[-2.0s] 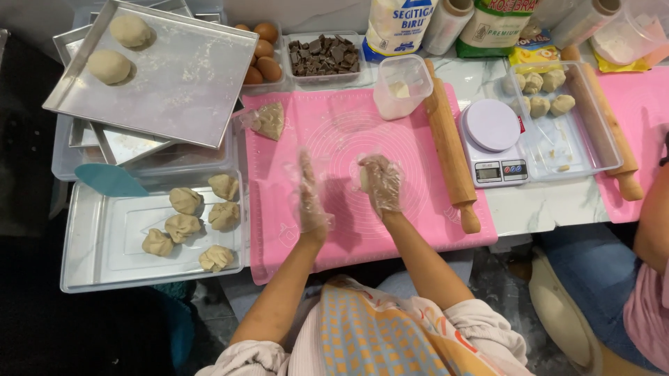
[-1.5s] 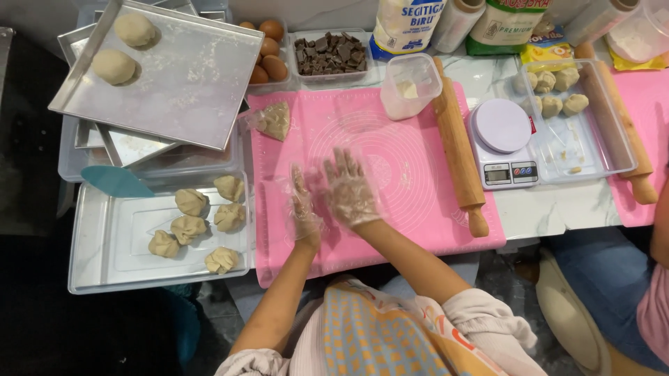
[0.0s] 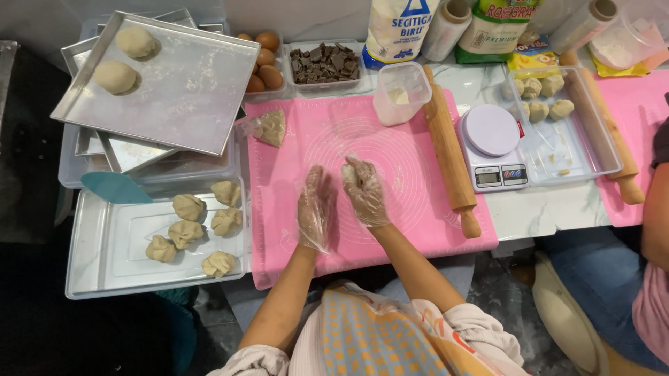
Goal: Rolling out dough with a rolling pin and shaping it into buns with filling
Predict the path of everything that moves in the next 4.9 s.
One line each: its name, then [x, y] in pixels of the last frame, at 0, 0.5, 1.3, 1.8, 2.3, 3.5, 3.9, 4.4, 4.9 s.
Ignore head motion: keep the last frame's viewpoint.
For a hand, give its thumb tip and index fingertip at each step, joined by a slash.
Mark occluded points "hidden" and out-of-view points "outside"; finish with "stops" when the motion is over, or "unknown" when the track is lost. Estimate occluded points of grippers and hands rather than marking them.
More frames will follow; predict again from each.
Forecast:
small round dough ball: [352, 178] [346, 186] [333, 201] [338, 198] [343, 196] hidden [335, 197] hidden hidden
left hand: [300, 185]/[307, 167] [330, 189]/[333, 171] [342, 201]/[334, 176] [328, 194]/[339, 195] [329, 190]/[339, 184] [314, 188]/[327, 184] [314, 192]/[328, 187] [303, 206]/[294, 178] [323, 199]/[289, 175]
right hand: [340, 186]/[342, 163] [359, 210]/[353, 181] [343, 188]/[335, 174] [344, 204]/[349, 198] [373, 197]/[361, 180] [317, 219]/[318, 199] [333, 209]/[330, 193] [330, 188]/[330, 172] [331, 194]/[335, 171]

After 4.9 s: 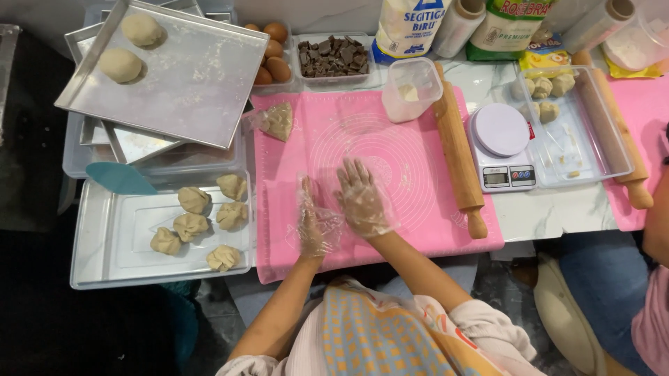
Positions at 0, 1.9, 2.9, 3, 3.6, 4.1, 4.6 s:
left hand: [330, 200]/[296, 175] [311, 199]/[291, 178] stops
right hand: [336, 193]/[340, 170] [372, 172]/[367, 152] [335, 198]/[342, 172] [341, 205]/[351, 180] [363, 197]/[354, 176] [351, 214]/[341, 193] [353, 217]/[346, 193]

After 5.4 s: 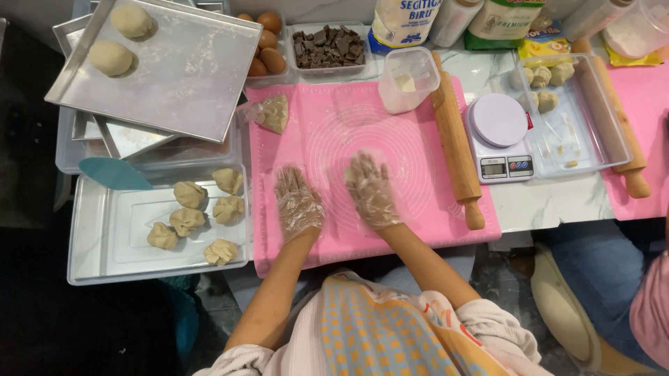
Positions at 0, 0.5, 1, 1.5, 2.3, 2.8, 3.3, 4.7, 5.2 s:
left hand: [313, 192]/[295, 171] [361, 215]/[348, 187] [328, 203]/[309, 178] [327, 202]/[306, 179] [325, 202]/[304, 179] [324, 205]/[305, 179] [329, 200]/[306, 179] stops
right hand: [348, 188]/[351, 163] [385, 174]/[372, 145] [347, 192]/[349, 170] [347, 201]/[352, 175] [341, 193]/[338, 171] [337, 205]/[334, 181] [334, 210]/[324, 186] [338, 206]/[348, 194] [336, 219]/[327, 195]

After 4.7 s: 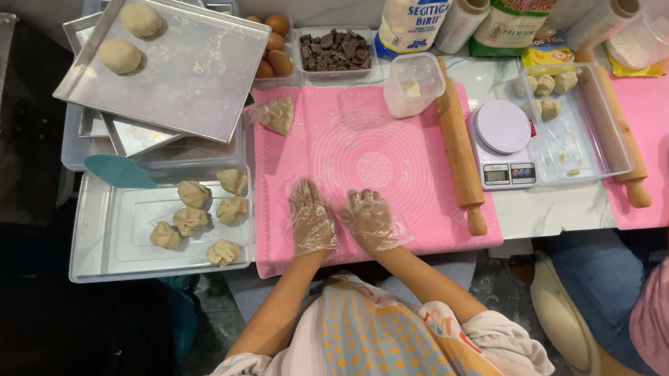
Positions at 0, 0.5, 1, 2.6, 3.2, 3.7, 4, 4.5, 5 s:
small round dough ball: hidden hidden hidden hidden hidden [363, 177] [357, 200] [359, 198] hidden
right hand: [341, 209]/[351, 197] [339, 222]/[330, 197] [329, 216]/[325, 188] [349, 188]/[354, 169] [343, 201]/[336, 180] [385, 161]/[373, 147] [351, 213]/[348, 198] [354, 191]/[353, 167] [350, 197]/[342, 178]

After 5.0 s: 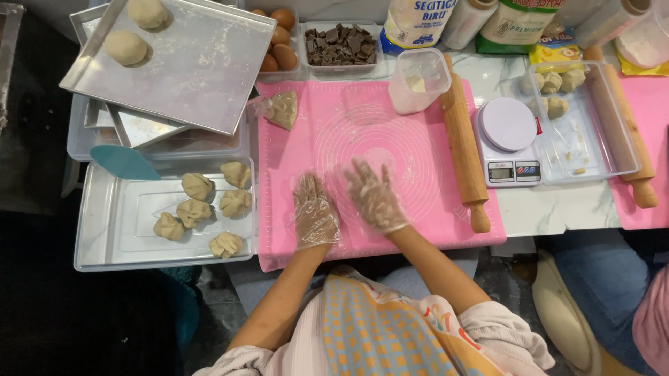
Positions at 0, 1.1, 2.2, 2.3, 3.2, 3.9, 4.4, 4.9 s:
small round dough ball: hidden [355, 188] [364, 181] [371, 179] [378, 188] [365, 185] [366, 181] [367, 177]
right hand: [353, 192]/[345, 174] [385, 179]/[377, 152] [359, 180]/[359, 173] [351, 185]/[357, 177] [401, 171]/[397, 148] [359, 192]/[364, 176] [351, 192]/[349, 169] [370, 155]/[364, 148]

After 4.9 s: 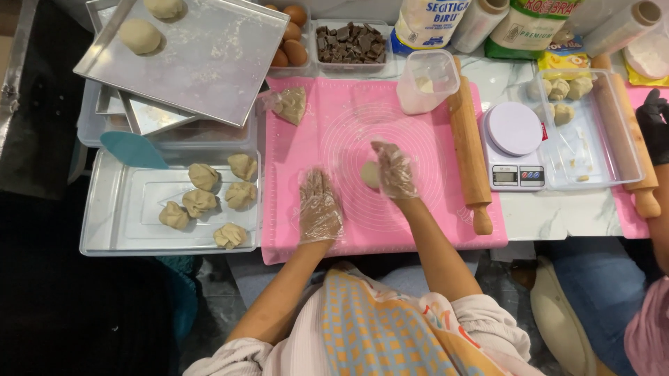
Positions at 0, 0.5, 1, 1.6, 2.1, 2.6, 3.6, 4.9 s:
small round dough ball: [372, 174] [363, 175] [360, 178] [358, 181] [357, 179] hidden hidden [374, 182]
left hand: [338, 194]/[324, 172] [340, 194]/[325, 174] [343, 197]/[327, 174] [350, 202]/[344, 174] [346, 199]/[337, 175] [341, 198]/[333, 174] [339, 202]/[336, 176] [360, 200]/[344, 178]
right hand: [376, 152]/[370, 146] [354, 182]/[355, 164] [344, 203]/[352, 168] [371, 185]/[366, 160] [361, 190]/[368, 164] [350, 193]/[349, 168] [356, 187]/[360, 170] [388, 175]/[377, 158]

